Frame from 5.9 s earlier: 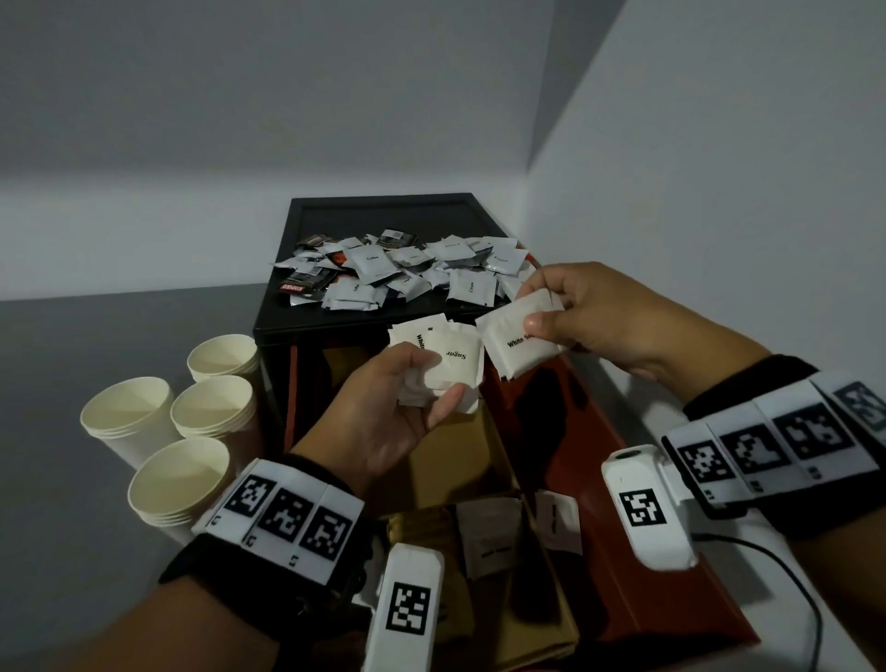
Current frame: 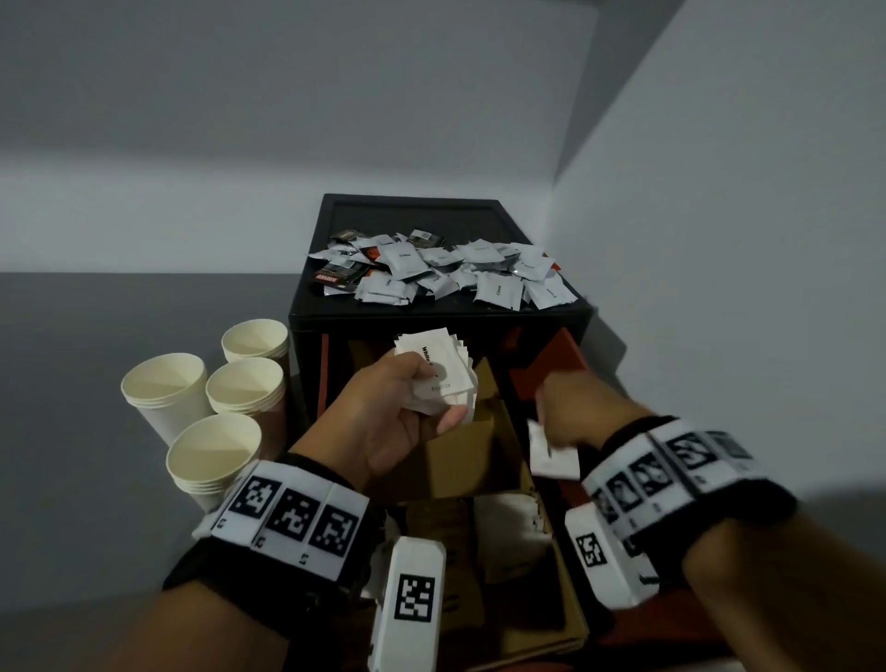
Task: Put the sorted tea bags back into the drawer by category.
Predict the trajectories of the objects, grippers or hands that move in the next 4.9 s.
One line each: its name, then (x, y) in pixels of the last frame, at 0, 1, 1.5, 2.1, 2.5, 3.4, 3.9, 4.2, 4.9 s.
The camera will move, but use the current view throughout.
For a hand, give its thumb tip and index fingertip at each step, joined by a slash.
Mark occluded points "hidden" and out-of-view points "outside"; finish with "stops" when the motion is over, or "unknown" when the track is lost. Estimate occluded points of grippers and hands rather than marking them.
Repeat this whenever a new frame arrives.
bunch of white sugar packets: (436, 369) (467, 361) (475, 363) (479, 370) (471, 388) (456, 378) (465, 363) (451, 357) (448, 359)
single white sugar packet: (552, 452) (518, 364) (516, 350) hidden hidden hidden hidden hidden hidden
left hand: (436, 369)/(448, 361) (494, 383)/(494, 345) (489, 395)/(502, 350) (489, 405)/(498, 350) (457, 400)/(487, 354) (427, 341)/(477, 352) (451, 351)/(450, 321) (440, 352)/(433, 321) (420, 329)/(463, 333)
right hand: (518, 400)/(521, 395) (519, 312)/(511, 338) (473, 352)/(486, 343) (485, 340)/(500, 343) (513, 330)/(532, 330) (520, 342)/(550, 320) (453, 360)/(467, 345) (442, 378)/(457, 360) (454, 409)/(436, 310)

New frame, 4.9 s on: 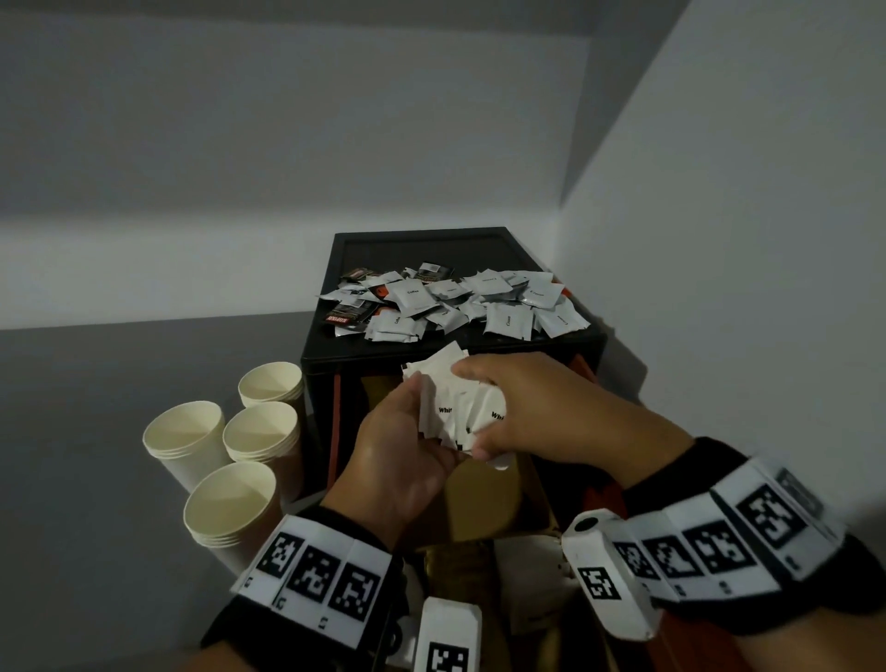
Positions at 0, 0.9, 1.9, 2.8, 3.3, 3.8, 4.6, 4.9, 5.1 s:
bunch of white sugar packets: (457, 399) (488, 375) (450, 400) (501, 342) (449, 372) (486, 380) (490, 379) (492, 377) (513, 374)
left hand: (428, 370)/(471, 372) (419, 365)/(461, 368) (435, 390)/(463, 387) (445, 393)/(453, 376) (412, 367)/(444, 356) (452, 390)/(457, 358) (435, 351)/(452, 358) (403, 340)/(416, 340) (376, 324)/(389, 326)
right hand: (466, 452)/(443, 350) (492, 399)/(505, 367) (444, 433)/(425, 377) (497, 355)/(495, 301) (434, 411)/(438, 345) (476, 351)/(481, 337) (478, 397)/(473, 357) (481, 398)/(475, 359) (498, 390)/(492, 360)

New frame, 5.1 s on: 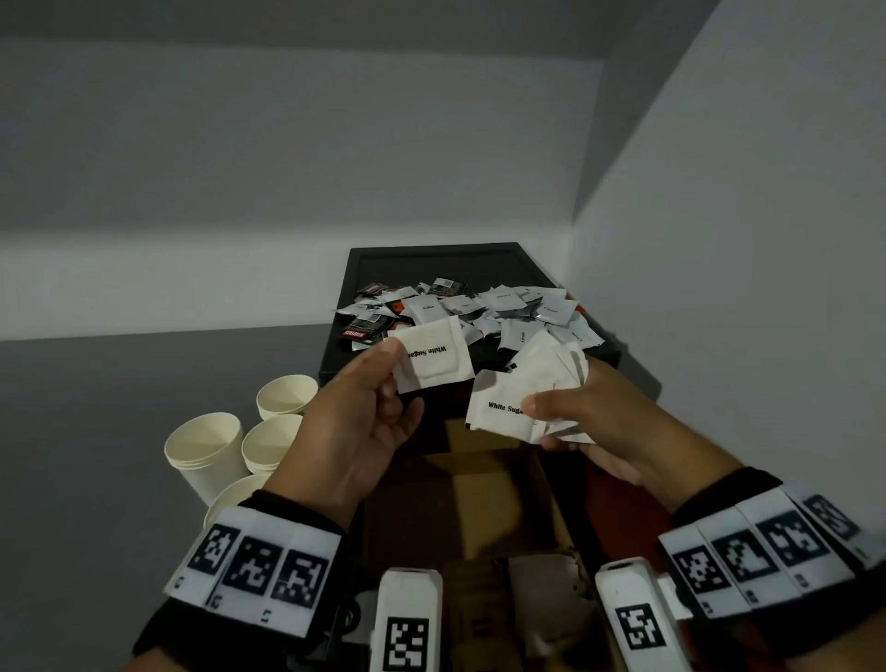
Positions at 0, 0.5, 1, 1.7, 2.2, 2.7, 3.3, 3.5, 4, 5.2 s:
bunch of white sugar packets: (530, 392) (520, 380) (493, 383) (455, 396) (449, 386) (439, 392) (471, 395) (475, 411) (561, 664) outside
left hand: (397, 341)/(409, 343) (472, 389)/(461, 360) (467, 378)/(483, 369) (439, 363)/(497, 372) (439, 364)/(495, 368) (436, 368)/(470, 368) (455, 367)/(508, 389) (453, 364)/(505, 404) (385, 427)/(378, 411) (360, 516)/(382, 447)
right hand: (515, 407)/(509, 377) (514, 391)/(502, 362) (470, 422)/(467, 375) (427, 422)/(458, 365) (452, 428)/(455, 343) (429, 423)/(453, 332) (457, 447)/(456, 407) (471, 464)/(469, 430) outside outside/(504, 671)

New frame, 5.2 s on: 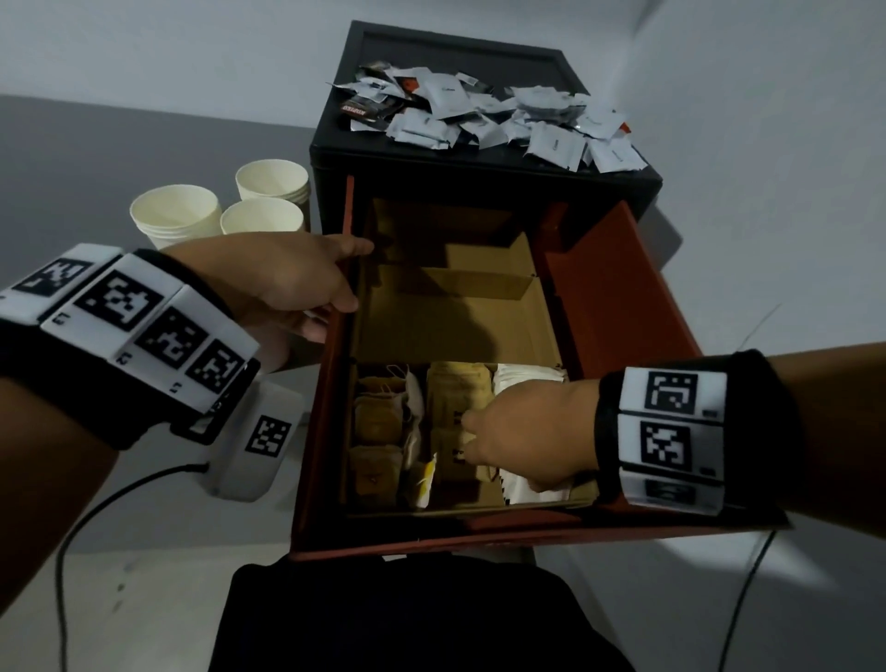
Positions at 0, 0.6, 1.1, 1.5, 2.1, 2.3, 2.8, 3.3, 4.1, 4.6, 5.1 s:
bunch of white sugar packets: (533, 486) (535, 462) (535, 462) hidden hidden hidden hidden hidden hidden hidden hidden
bunch of silver-grey sachets: hidden hidden hidden hidden hidden hidden (527, 84) (511, 138) (487, 193) (513, 212) (500, 202)
left hand: (353, 303)/(380, 244) (354, 306)/(378, 244) (363, 272)/(376, 230) (448, 109)/(448, 84) (544, 110)/(540, 105) (548, 115)/(560, 111) (507, 79)/(514, 59) (523, 136)/(497, 107) (509, 216)/(522, 210) (519, 236)/(521, 225) (514, 212)/(539, 208)
right hand: (520, 472)/(477, 453) (544, 414)/(547, 418) (560, 203)/(506, 171) (563, 101)/(578, 59) (539, 125)/(595, 73) (546, 128)/(595, 78) (539, 144)/(583, 82) (565, 125)/(543, 114) (577, 147)/(574, 97) (569, 185)/(551, 173) (509, 180)/(497, 186)

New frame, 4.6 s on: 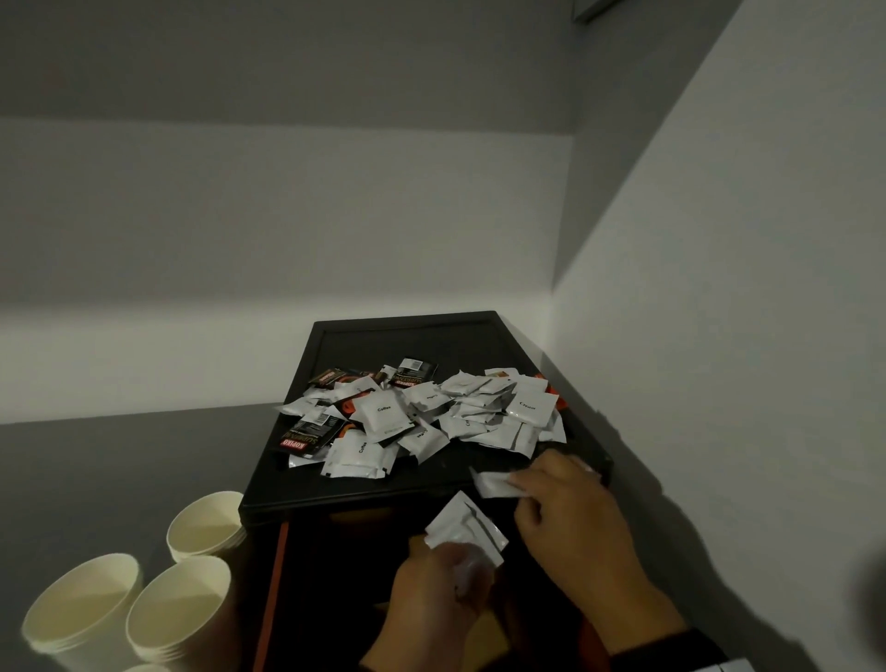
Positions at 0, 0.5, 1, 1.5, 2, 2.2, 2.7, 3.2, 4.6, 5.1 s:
bunch of silver-grey sachets: (465, 529) (445, 535) (448, 544) (452, 546) (462, 532) (466, 531) (471, 538) (497, 563) (458, 523) (466, 524)
few silver-grey sachets: hidden hidden hidden (453, 354) (505, 396) (502, 422) (538, 456) (510, 484) (481, 461) (503, 465)
left hand: (477, 557)/(476, 546) (465, 534)/(490, 528) (454, 553)/(455, 533) (462, 555)/(465, 543) (476, 539)/(484, 524) (474, 531)/(484, 519) (438, 493)/(486, 500) (490, 508)/(520, 516) (501, 520)/(505, 515) (487, 551)/(497, 526)
right hand: (516, 493)/(496, 476) (447, 525)/(438, 521) (465, 421)/(446, 362) (464, 353)/(453, 349) (514, 393)/(501, 389) (504, 414)/(495, 404) (536, 436)/(537, 422) (484, 509)/(498, 479) (480, 463)/(466, 460) (517, 456)/(515, 453)

